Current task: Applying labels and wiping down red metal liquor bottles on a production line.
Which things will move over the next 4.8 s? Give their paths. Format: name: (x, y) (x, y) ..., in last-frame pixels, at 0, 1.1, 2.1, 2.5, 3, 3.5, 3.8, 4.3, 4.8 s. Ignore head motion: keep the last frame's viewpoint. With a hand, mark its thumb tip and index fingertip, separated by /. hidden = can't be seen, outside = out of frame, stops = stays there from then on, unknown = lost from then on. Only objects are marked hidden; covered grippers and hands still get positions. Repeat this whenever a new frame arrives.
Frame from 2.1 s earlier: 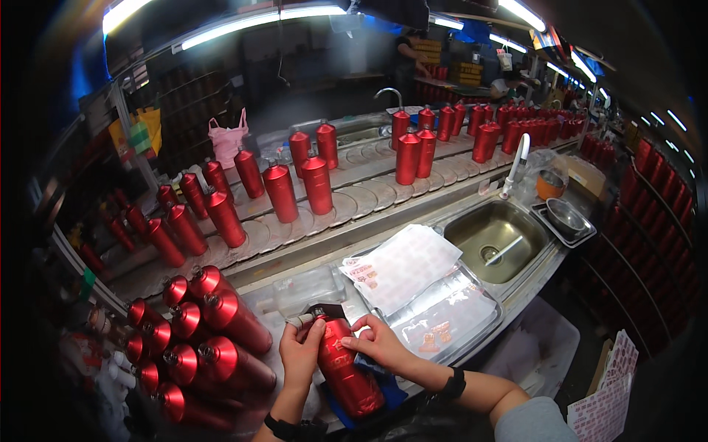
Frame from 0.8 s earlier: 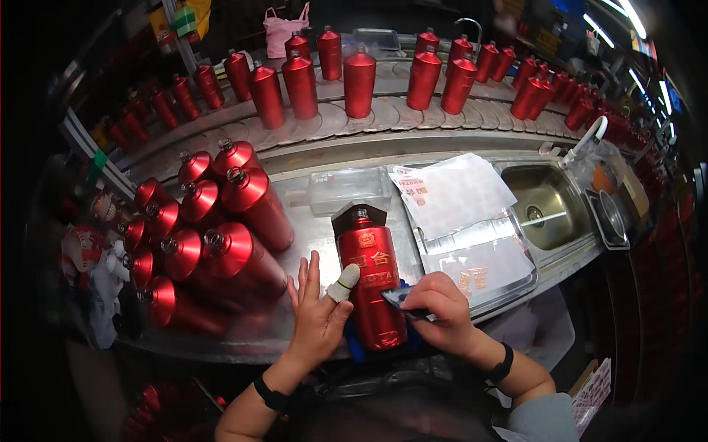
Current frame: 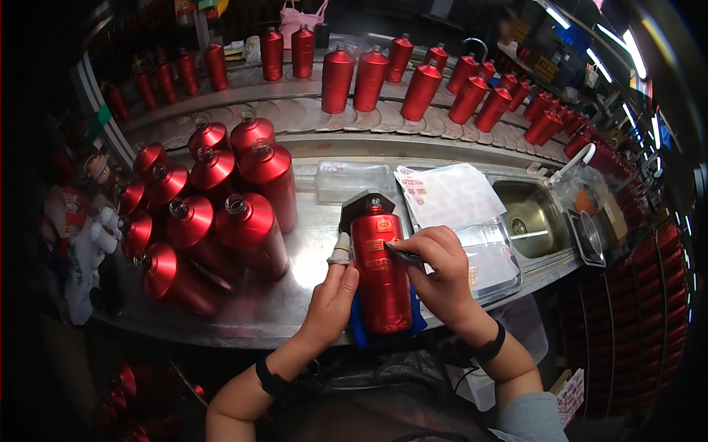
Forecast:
small blue squeegee: (404, 254) (415, 276) (473, 290) (480, 279) (488, 267) (494, 256) (521, 252) (513, 260) (523, 250)
small square gold decal: (478, 273) (478, 273) (478, 273) (476, 273) (470, 265) (486, 237) hidden hidden hidden
left hand: (351, 269)/(357, 257) (368, 273)/(347, 238) (383, 286)/(389, 263) (350, 285)/(339, 248) (335, 282)/(325, 248) (330, 280)/(321, 249) (335, 283)/(322, 259) (366, 297)/(341, 263) (375, 296)/(351, 251)
right hand: (409, 264)/(405, 249) (410, 273)/(419, 263) (472, 269)/(472, 273) (470, 269)/(479, 249) (467, 260)/(469, 246) (484, 236)/(486, 233) (516, 234)/(519, 234) (509, 254)/(515, 247) (521, 236)/(525, 234)

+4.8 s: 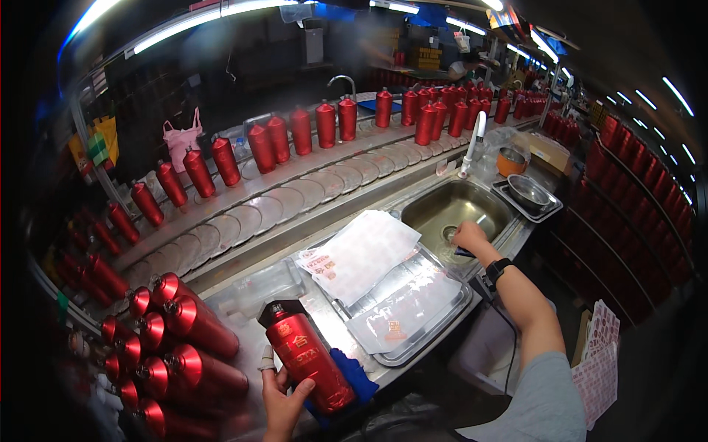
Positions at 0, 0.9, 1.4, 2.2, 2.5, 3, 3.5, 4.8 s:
small square gold decal: hidden (311, 373) (320, 373) (325, 376) stops
left hand: (311, 381)/(281, 350) (322, 388)/(281, 358) (316, 394)/(284, 358) (322, 389)/(280, 357) stops
right hand: (455, 242)/(459, 236) (329, 377)/(329, 378) (337, 386)/(344, 382) (334, 379)/(346, 361) (337, 386)/(346, 364) stops

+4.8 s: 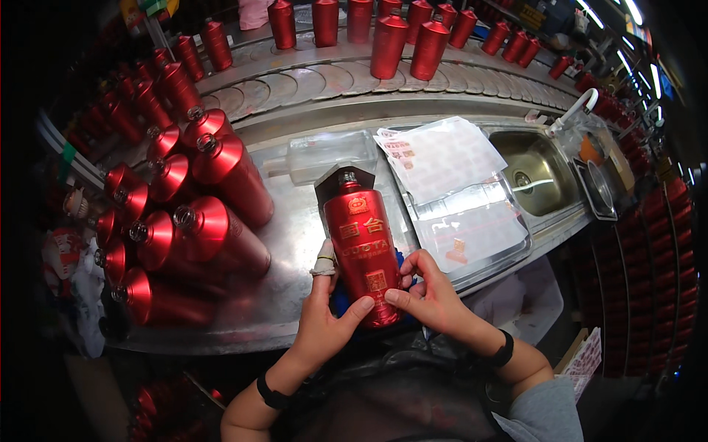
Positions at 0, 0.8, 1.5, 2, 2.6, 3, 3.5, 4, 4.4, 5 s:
left hand: (373, 299)/(333, 243) (376, 289)/(337, 240) (370, 272)/(341, 235) (370, 300)/(330, 243) (371, 280)/(332, 231) (371, 265)/(327, 220) (363, 275)/(326, 229) (360, 272)/(330, 231) (363, 283)/(325, 233) (363, 270)/(328, 228)
right hand: (387, 296)/(405, 274) (384, 286)/(404, 272) (381, 275)/(408, 274) (388, 296)/(404, 274) (380, 284)/(402, 272) (382, 272)/(402, 268) (378, 278)/(401, 269) (378, 268)/(398, 266) (376, 287)/(397, 271) (377, 270)/(399, 269)

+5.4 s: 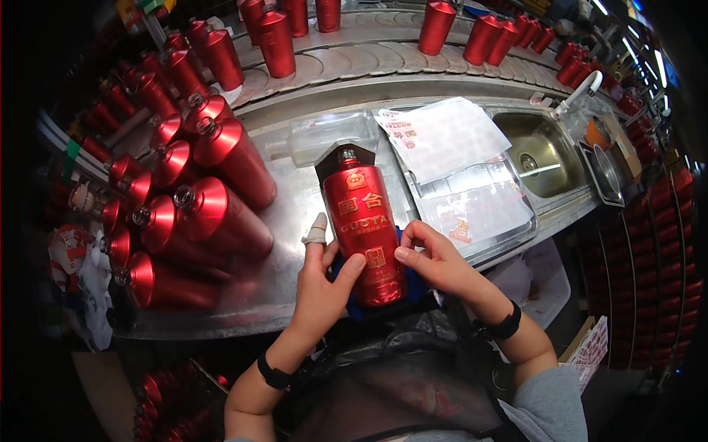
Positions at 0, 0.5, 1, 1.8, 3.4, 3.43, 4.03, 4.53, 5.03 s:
small blue squeegee: hidden hidden (422, 244) (397, 287) (426, 268) (429, 268) (429, 273) (435, 266) (419, 260)
left hand: (362, 257)/(326, 219) (368, 277)/(332, 227) (376, 283)/(330, 229) (368, 283)/(334, 230) (379, 287)/(375, 250) (381, 285)/(378, 251) (357, 303)/(351, 274) (388, 296)/(386, 265) (368, 289)/(366, 253)
right hand: (395, 254)/(406, 248) (393, 271)/(406, 251) (417, 253)/(426, 213) (418, 293)/(404, 289) (421, 270)/(432, 257) (424, 268)/(435, 256) (420, 265)/(432, 256) (431, 263)/(442, 250) (418, 253)/(429, 243)

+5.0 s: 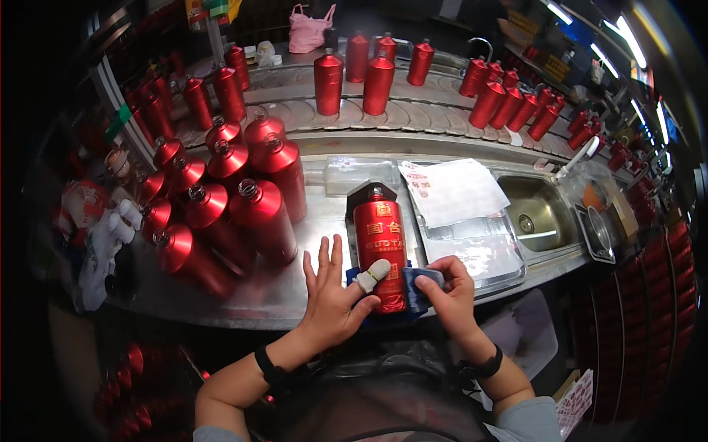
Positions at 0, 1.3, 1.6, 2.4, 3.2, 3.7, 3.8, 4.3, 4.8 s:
red metal bottle: (381, 251) (396, 298) (248, 371) (164, 380) (162, 390) (162, 390) (162, 390) hidden hidden
red metal bottle: (197, 262) (197, 262) (197, 262) (197, 262) (197, 259) (227, 289) (263, 301) (386, 282) (386, 264)
left hand: (379, 298)/(381, 270) (359, 224)/(366, 236) (201, 348)/(204, 328) (145, 378)/(141, 378) (216, 246)/(156, 241) (218, 283)/(176, 263) (224, 290)/(212, 256) (369, 236)/(374, 232) (394, 239)/(381, 225)
right hand: (423, 277)/(433, 271) (416, 347)/(417, 286) (381, 348)/(340, 302) (381, 343)/(364, 289) (410, 330)/(410, 282) (408, 323)/(405, 278) (384, 335)/(381, 279) (403, 343)/(418, 276) (405, 320)/(403, 265)

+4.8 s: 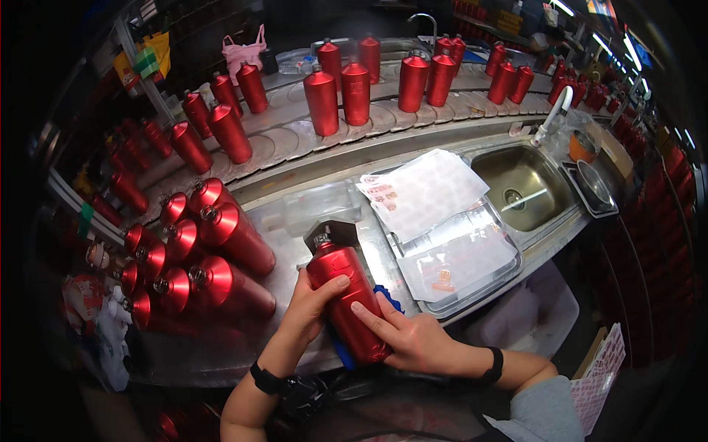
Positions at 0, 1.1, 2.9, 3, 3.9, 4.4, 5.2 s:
large gold lettering decal: hidden (383, 200) (509, 193) (503, 193) (352, 281) (348, 282) (346, 278)
left hand: (346, 277)/(336, 261) (357, 311)/(322, 270) (361, 316)/(331, 277) (361, 314)/(330, 274) (335, 290)/(320, 262) (343, 297)/(318, 268) (338, 292)/(318, 264)
right hand: (384, 351)/(359, 303) (412, 222)/(396, 210) (515, 187)/(515, 188) (512, 185)/(513, 186) (355, 251)/(349, 243) (358, 237)/(363, 229) (360, 279)/(373, 264)

